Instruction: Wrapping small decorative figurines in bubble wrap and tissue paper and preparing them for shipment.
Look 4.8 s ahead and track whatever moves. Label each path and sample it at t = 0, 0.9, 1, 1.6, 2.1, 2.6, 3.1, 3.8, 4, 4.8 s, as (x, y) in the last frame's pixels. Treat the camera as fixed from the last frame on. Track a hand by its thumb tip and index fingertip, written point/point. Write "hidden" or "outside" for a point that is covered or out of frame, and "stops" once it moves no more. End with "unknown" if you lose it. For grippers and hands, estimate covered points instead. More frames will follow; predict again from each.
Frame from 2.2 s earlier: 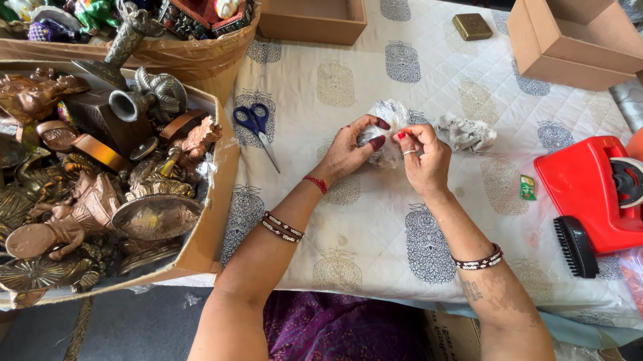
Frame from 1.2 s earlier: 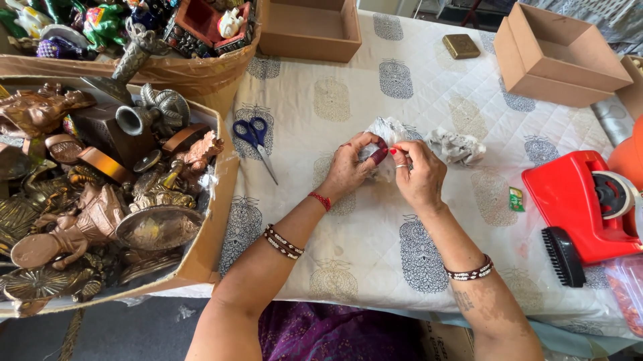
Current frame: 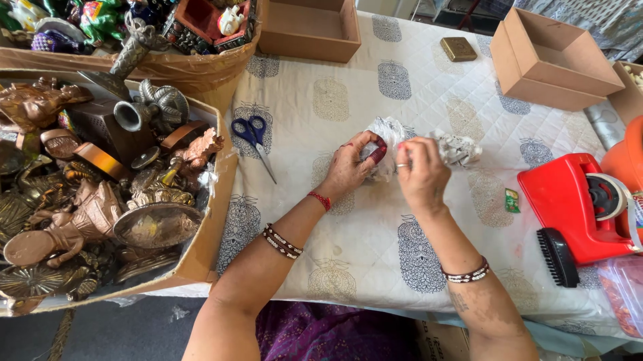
figurine bundled in tissue and bubble wrap: (386, 146) (374, 138) (373, 138) (376, 146) (385, 146) (384, 148) (372, 149) stops
left hand: (382, 152)/(378, 144) (370, 140)/(367, 138) (375, 143)/(370, 140) (377, 154)/(372, 138) (381, 162)/(380, 145) (380, 162)/(376, 145) (369, 160)/(361, 127) (356, 162)/(365, 111) (359, 161)/(377, 119) (376, 153)/(384, 129)
right hand: (405, 144)/(410, 146) (371, 169)/(373, 152) (369, 168)/(372, 153) (395, 151)/(392, 144) (390, 151)/(396, 149) (397, 145)/(400, 145) (392, 148)/(390, 139) (378, 165)/(389, 136) (380, 166)/(389, 134) (389, 157)/(391, 150)

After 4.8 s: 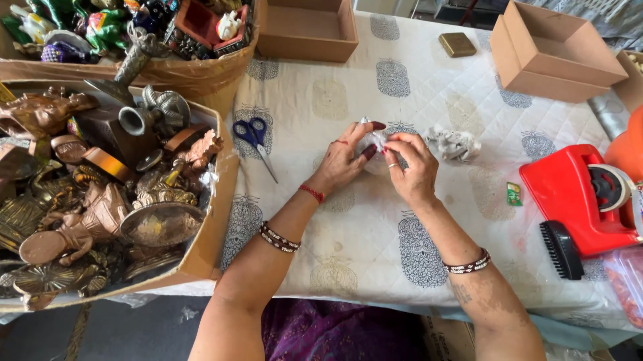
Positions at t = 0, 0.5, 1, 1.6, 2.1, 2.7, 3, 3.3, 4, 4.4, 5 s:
left hand: (375, 149)/(381, 125) (371, 154)/(373, 136) (375, 154)/(378, 126) (372, 151)/(379, 128) (359, 142)/(361, 130) (369, 149)/(369, 135) (381, 156)/(384, 126) (379, 154)/(377, 141) (374, 151)/(374, 145) (372, 155)/(375, 145) (380, 146)/(375, 121)
right hand: (388, 153)/(389, 146) (397, 153)/(397, 136) (400, 148)/(399, 145) (389, 150)/(388, 143) (417, 146)/(408, 135) (389, 147)/(396, 143) (398, 140)/(407, 141) (398, 149)/(404, 132) (390, 152)/(391, 149) (383, 148)/(388, 133) (385, 148)/(393, 130)

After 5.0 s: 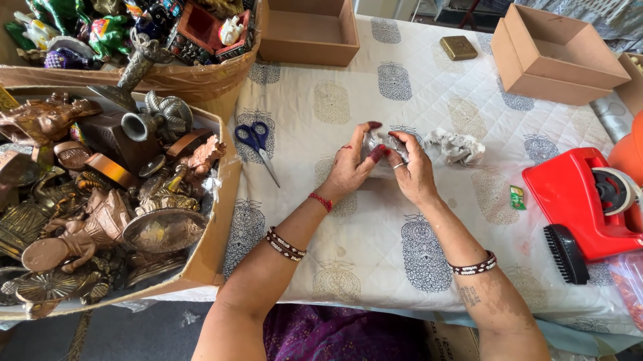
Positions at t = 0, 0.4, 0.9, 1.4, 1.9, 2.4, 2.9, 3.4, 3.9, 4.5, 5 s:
figurine bundled in tissue and bubble wrap: (384, 150) (382, 146) (376, 144) (369, 145) stops
red tape dispenser: (582, 202) (582, 202) (582, 202) (582, 202) (582, 202) (582, 202) (582, 202) (582, 202) (574, 198) (561, 192) (571, 191)
black bristle brush: (566, 254) (566, 254) (566, 254) (566, 254) (566, 254) (566, 254) (566, 254) (566, 254) (566, 254) (566, 254) (561, 272)
left hand: (381, 149)/(376, 124) (381, 148)/(366, 120) (369, 137)/(353, 121) (366, 134)/(355, 125) (360, 130)/(351, 125) (375, 152)/(346, 120) (369, 150)/(345, 118) stops
right hand: (386, 151)/(394, 133) (390, 148)/(395, 131) (389, 149)/(400, 127) (368, 181)/(387, 126) (365, 173)/(368, 144) (380, 161)/(376, 144) (413, 138)/(412, 133) (569, 162)/(571, 160) (594, 243)/outside (571, 228)/(626, 229) (490, 224)/(511, 210)

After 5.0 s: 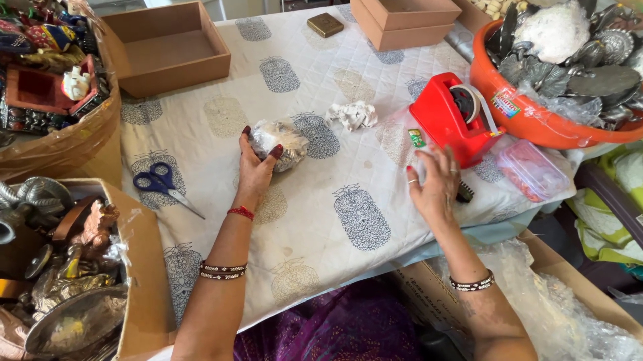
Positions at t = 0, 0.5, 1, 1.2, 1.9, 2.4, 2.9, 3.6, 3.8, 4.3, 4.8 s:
black bristle brush: (462, 191) (444, 174) (432, 162) stops
left hand: (282, 147)/(249, 127) (286, 150)/(254, 125) (285, 155)/(255, 126) (284, 152)/(252, 125) (277, 155)/(252, 120) (276, 155)/(255, 116) (276, 156)/(256, 116) (273, 153)/(253, 117) (273, 159)/(253, 117) (273, 162)/(254, 117) (282, 159)/(255, 117)
right hand: (410, 171)/(419, 153) (427, 159)/(421, 145) (291, 140)/(285, 134) (295, 142)/(287, 136) (298, 142)/(290, 137) (293, 148)/(294, 139) (293, 145)/(293, 142) (290, 156)/(286, 142) (290, 156)/(290, 148) (288, 154)/(286, 146) (291, 147)/(292, 143)

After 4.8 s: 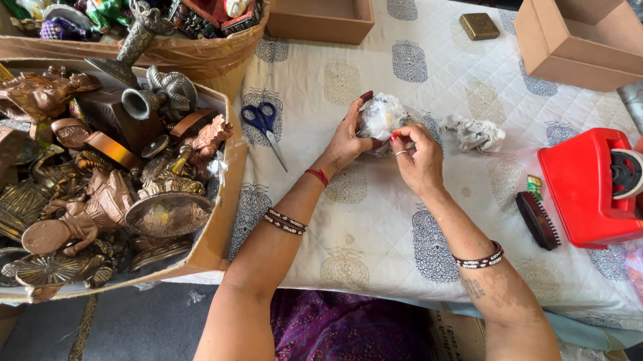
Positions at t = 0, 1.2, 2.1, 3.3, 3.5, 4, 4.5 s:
figurine bundled in tissue and bubble wrap: (384, 122) (389, 125) (398, 138) (360, 73) (339, 18) outside outside
left hand: (379, 145)/(372, 92) (368, 109)/(372, 107) (390, 144)/(390, 127) (361, 70)/(348, 59) (341, 19)/(320, 14) outside outside
right hand: (394, 137)/(397, 134) (391, 149)/(405, 108) (407, 141)/(405, 122) (389, 143)/(401, 115) (378, 159)/(385, 137) (374, 160)/(379, 138) (369, 161)/(377, 138)

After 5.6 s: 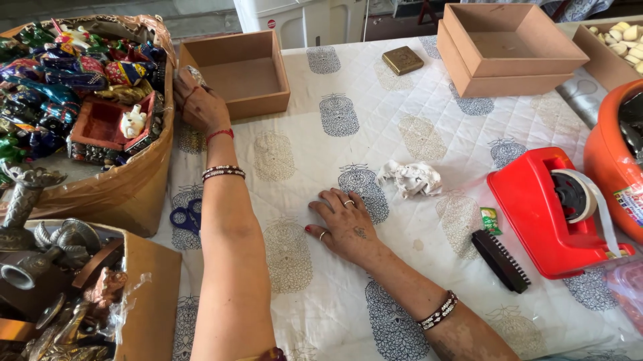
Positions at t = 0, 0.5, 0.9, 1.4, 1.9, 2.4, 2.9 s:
left hand: (205, 87)/(183, 73) (196, 85)/(195, 76) (204, 86)/(199, 74) (226, 90)/(208, 78) (200, 80)/(187, 63) (206, 86)/(189, 75) (207, 89)/(188, 74)

